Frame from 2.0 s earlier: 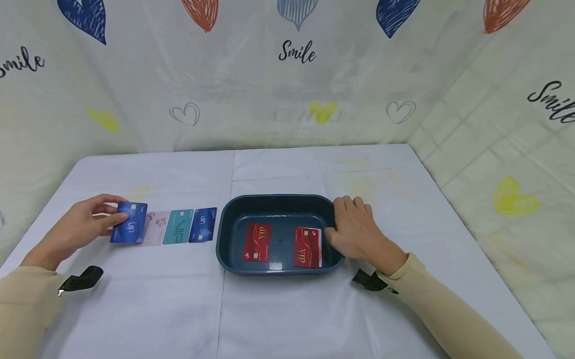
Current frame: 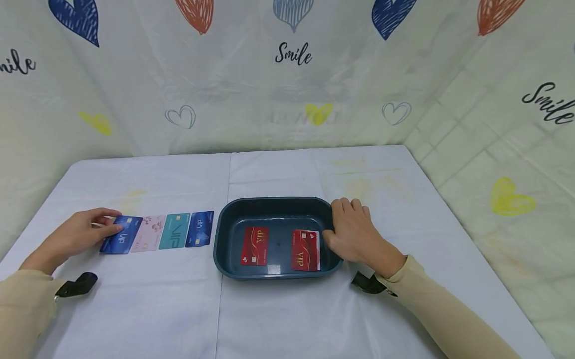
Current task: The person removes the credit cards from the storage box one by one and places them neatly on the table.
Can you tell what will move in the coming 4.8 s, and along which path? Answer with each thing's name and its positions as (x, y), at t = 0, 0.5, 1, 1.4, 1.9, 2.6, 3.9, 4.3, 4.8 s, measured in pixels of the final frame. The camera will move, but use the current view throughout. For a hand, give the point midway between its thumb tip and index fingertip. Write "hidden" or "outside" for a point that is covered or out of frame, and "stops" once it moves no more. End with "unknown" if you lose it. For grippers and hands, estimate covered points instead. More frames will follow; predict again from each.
left hand: (125, 221) (121, 218) (117, 217) (114, 220) (112, 220) (114, 214) (160, 194) (181, 193) (201, 197)

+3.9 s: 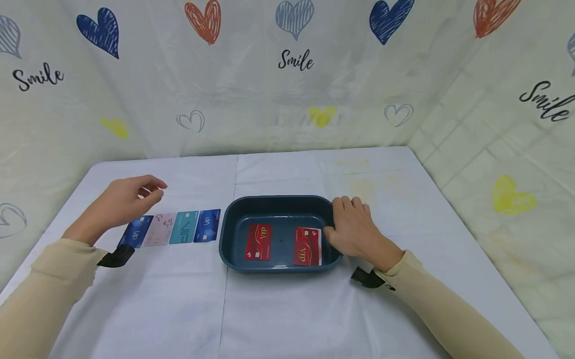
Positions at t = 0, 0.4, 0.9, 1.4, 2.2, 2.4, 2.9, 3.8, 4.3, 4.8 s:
left hand: (170, 192) (190, 191) (207, 195) (223, 200) (253, 213) (262, 220) (275, 229) (278, 239) (278, 242) (279, 244)

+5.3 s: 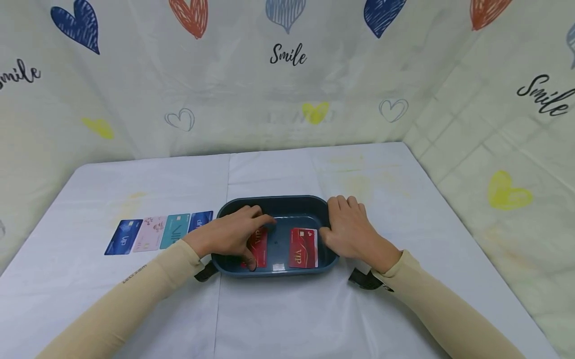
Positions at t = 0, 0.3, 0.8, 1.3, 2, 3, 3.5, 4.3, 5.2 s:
red VIP card: (257, 248) (257, 248) (259, 247) (261, 244) (263, 243) (264, 243) (264, 238) (257, 229) (239, 228)
left hand: (275, 246) (275, 246) (276, 244) (277, 242) (276, 239) (278, 237) (278, 232) (267, 221) (247, 216)

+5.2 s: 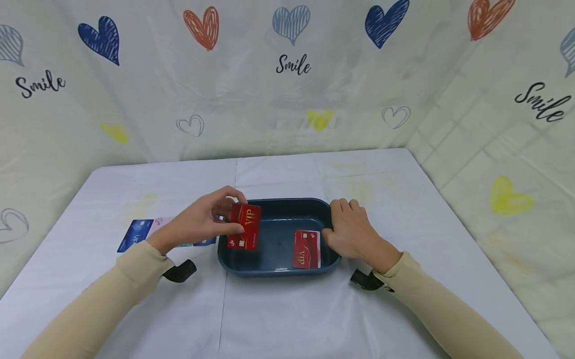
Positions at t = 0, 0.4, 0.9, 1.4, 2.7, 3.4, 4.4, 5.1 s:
red VIP card: (244, 227) (239, 227) (232, 229) (221, 233) (197, 249) (195, 257) (197, 263) (194, 264)
left hand: (252, 216) (248, 216) (240, 219) (228, 223) (203, 237) (201, 243) (205, 250) (204, 252)

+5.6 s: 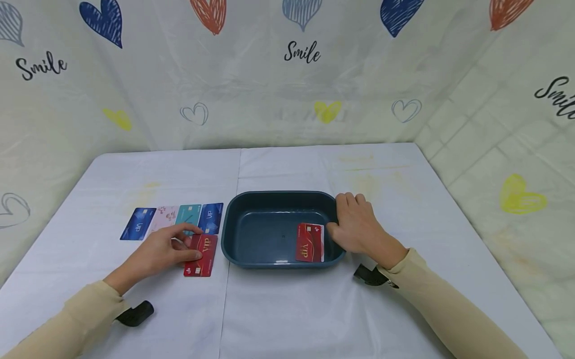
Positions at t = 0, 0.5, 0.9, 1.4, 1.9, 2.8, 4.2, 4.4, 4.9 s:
red VIP card: (200, 255) (201, 255) (202, 255) (202, 256) (204, 258) (229, 257) stops
left hand: (208, 246) (209, 247) (209, 248) (209, 247) (208, 248) (203, 222) (239, 197) (248, 196) (273, 194)

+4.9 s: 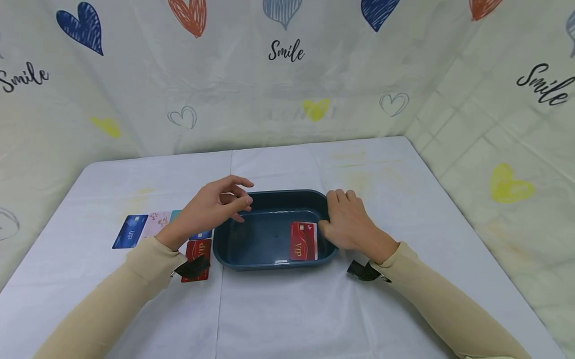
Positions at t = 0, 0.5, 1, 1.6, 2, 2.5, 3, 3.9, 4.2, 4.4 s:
left hand: (260, 195) (280, 196) (296, 195) (306, 208) (309, 217) (308, 222) (310, 227) stops

